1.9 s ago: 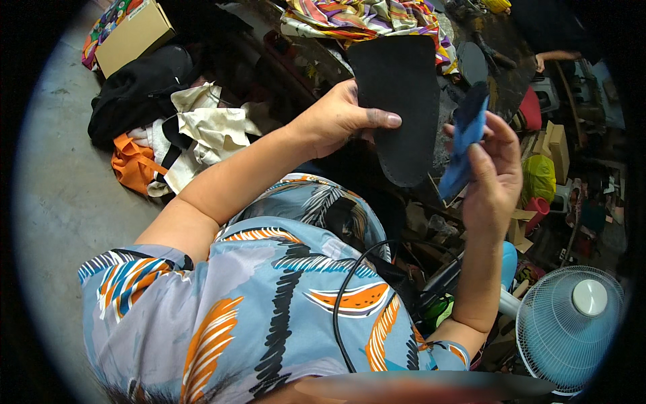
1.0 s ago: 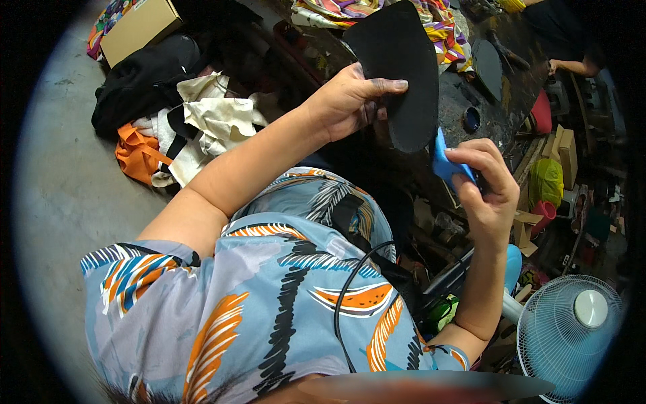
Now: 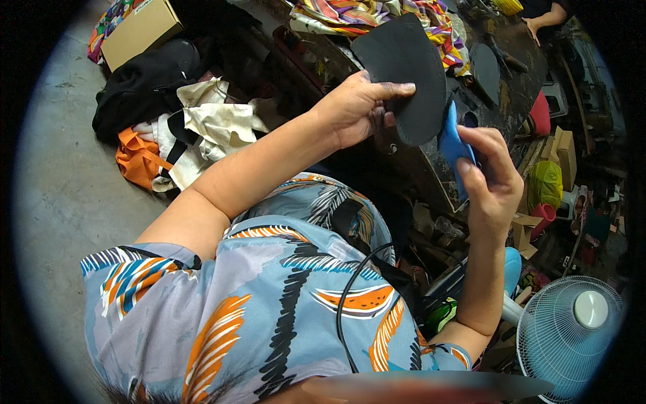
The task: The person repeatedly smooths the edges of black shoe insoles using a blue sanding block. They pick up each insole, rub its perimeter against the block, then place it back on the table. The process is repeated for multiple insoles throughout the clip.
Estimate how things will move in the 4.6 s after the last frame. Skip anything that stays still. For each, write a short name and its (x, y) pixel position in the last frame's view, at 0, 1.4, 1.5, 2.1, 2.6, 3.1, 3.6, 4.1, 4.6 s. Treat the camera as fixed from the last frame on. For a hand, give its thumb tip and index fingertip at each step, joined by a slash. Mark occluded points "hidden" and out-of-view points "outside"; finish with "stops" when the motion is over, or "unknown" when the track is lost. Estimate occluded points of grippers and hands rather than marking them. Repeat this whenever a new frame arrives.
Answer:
black insole: (407, 73) (365, 7) (368, 11) (412, 108) (409, 129) (409, 117) (400, 123) (400, 132) (402, 148)
blue sanding block: (455, 146) (477, 125) (475, 125) (457, 138) (465, 147) (473, 139) (452, 141) (482, 126) (468, 137)
left hand: (410, 87)/(411, 78) (362, 26)/(367, 23) (359, 24)/(364, 18) (399, 81)/(418, 34) (387, 112)/(399, 99) (391, 101)/(396, 88) (396, 102)/(399, 103) (397, 112)/(399, 110) (402, 128)/(403, 122)
right hand: (460, 164)/(460, 133) (486, 117)/(497, 93) (481, 117)/(495, 91) (461, 136)/(499, 92) (476, 160)/(468, 137) (485, 156)/(477, 134) (459, 149)/(459, 129) (486, 134)/(484, 114) (475, 132)/(467, 112)

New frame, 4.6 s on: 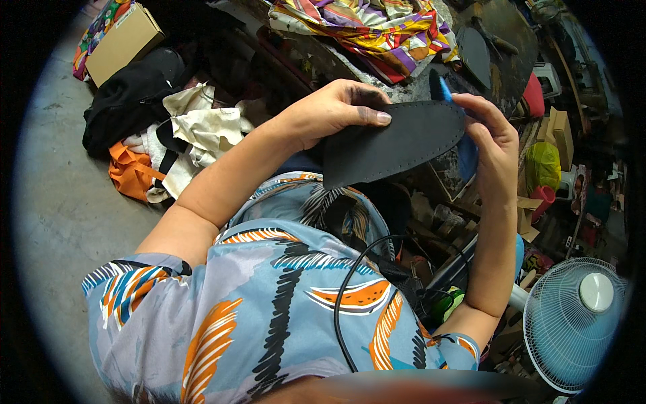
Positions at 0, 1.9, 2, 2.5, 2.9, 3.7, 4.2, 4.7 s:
black insole: (392, 141) (396, 79) (397, 79) (387, 67) (384, 67) (392, 72) (395, 73) (399, 67)
blue sanding block: (459, 126) (432, 149) (442, 149) (434, 138) (443, 129) (433, 125) (451, 117) (428, 129)
left hand: (390, 121)/(392, 114) (390, 84)/(393, 74) (390, 84)/(392, 74) (377, 71)/(371, 53) (376, 70)/(373, 55) (385, 76)/(388, 72) (387, 73)/(392, 71) (393, 70)/(398, 69)
right hand: (467, 121)/(457, 100) (449, 158)/(435, 127) (455, 153)/(442, 121) (444, 147)/(435, 112) (454, 134)/(447, 104) (438, 132)/(442, 107) (451, 138)/(451, 110) (438, 149)/(433, 123)

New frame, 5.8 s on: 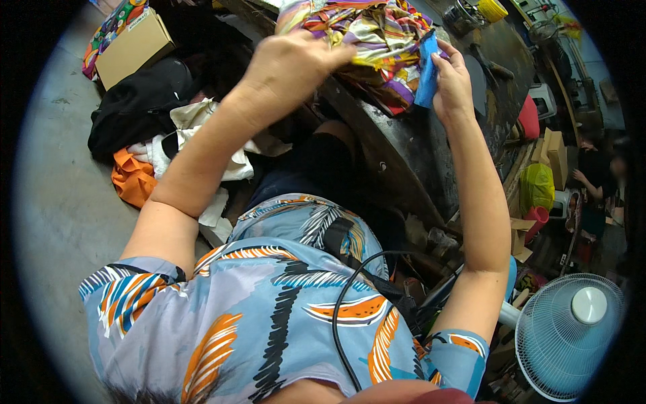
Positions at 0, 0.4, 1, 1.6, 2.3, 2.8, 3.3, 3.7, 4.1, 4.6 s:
blue sanding block: (427, 69) (426, 69) (435, 97) (443, 113) (424, 153) (446, 145) (436, 142) (422, 143) (417, 144) (410, 154)
black insole: hidden (355, 81) (388, 120) (382, 163) (380, 115) (379, 144) (385, 152) (388, 156) (388, 167) (384, 166)
left hand: (324, 58)/(343, 45) (347, 98)/(370, 89) (385, 114)/(386, 93) (371, 153)/(385, 123) (354, 104)/(352, 91) (366, 134)/(376, 115) (366, 141)/(376, 127) (368, 148)/(388, 117) (374, 161)/(394, 122) (366, 161)/(385, 121)
right hand: (433, 53)/(434, 41) (431, 53)/(432, 41) (446, 83)/(465, 59) (445, 93)/(466, 71) (432, 140)/(465, 96) (446, 147)/(448, 118) (452, 152)/(437, 135) (445, 145)/(429, 134) (441, 140)/(423, 136) (434, 152)/(413, 149)

